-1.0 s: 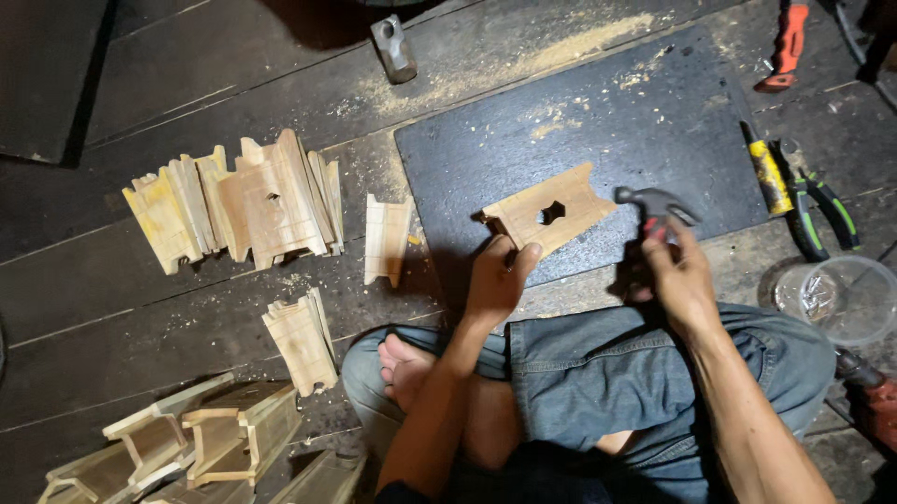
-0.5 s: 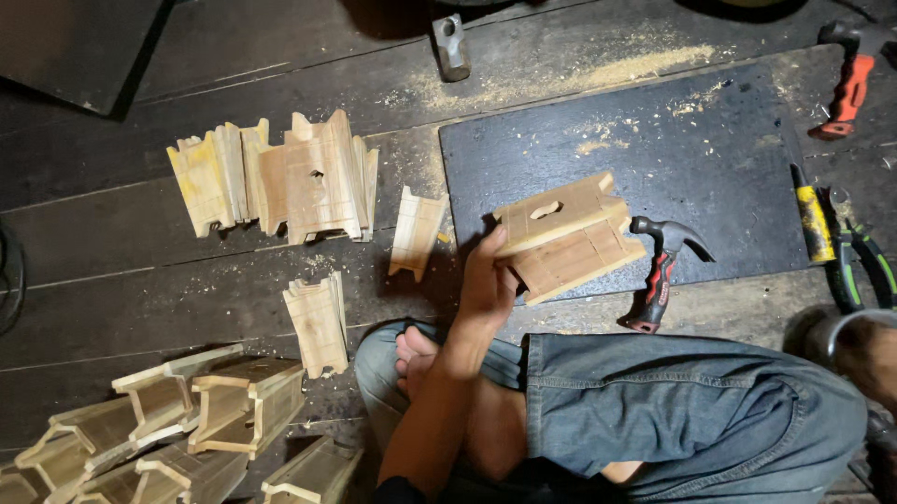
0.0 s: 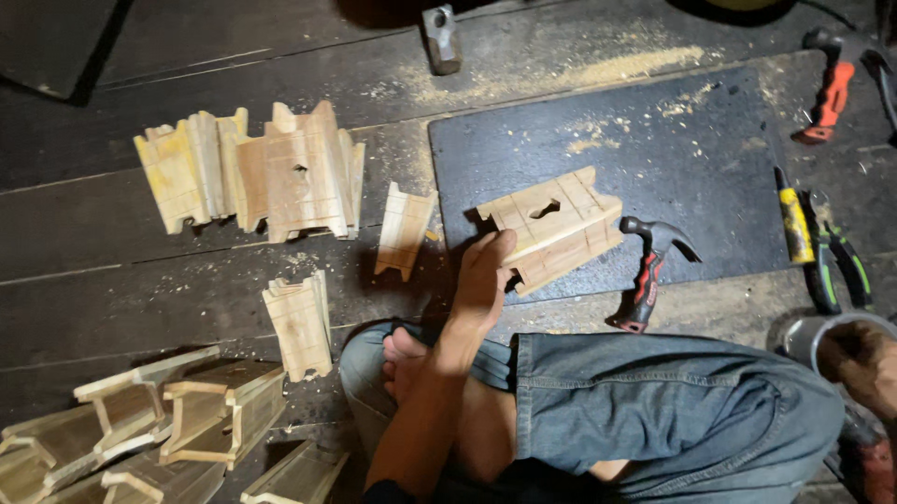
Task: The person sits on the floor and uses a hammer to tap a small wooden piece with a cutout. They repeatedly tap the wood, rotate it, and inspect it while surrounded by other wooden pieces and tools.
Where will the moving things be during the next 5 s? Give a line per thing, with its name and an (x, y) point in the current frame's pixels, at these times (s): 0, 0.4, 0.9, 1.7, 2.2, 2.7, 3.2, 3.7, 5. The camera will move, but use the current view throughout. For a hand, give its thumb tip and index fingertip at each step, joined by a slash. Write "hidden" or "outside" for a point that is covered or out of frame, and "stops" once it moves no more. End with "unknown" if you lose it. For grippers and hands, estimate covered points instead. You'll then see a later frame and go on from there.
wooden box with keyhole cutout: (549, 228) (562, 245) (565, 244) (562, 237) (569, 238) (569, 237) (570, 242) (571, 234) (605, 262)
small claw hammer with red and black handle: (650, 266) (650, 266) (650, 266) (641, 235) (719, 255) (729, 297) (780, 344) (628, 280) (701, 227)
left hand: (515, 242)/(524, 249) (543, 273)/(539, 269) (552, 278)/(539, 257) (552, 273)/(534, 262) (559, 274)/(540, 259) (559, 275)/(535, 268) (560, 276)/(534, 273) (561, 273)/(539, 265) (564, 307)/(567, 282)
right hand: (826, 345)/(827, 351) (830, 344)/(850, 332) (667, 295)/(664, 278) (608, 271)/(637, 214) (695, 308)/(726, 268) (685, 351)/(715, 329) (716, 379)/(720, 396) (631, 346)/(641, 315) (664, 273)/(659, 236)

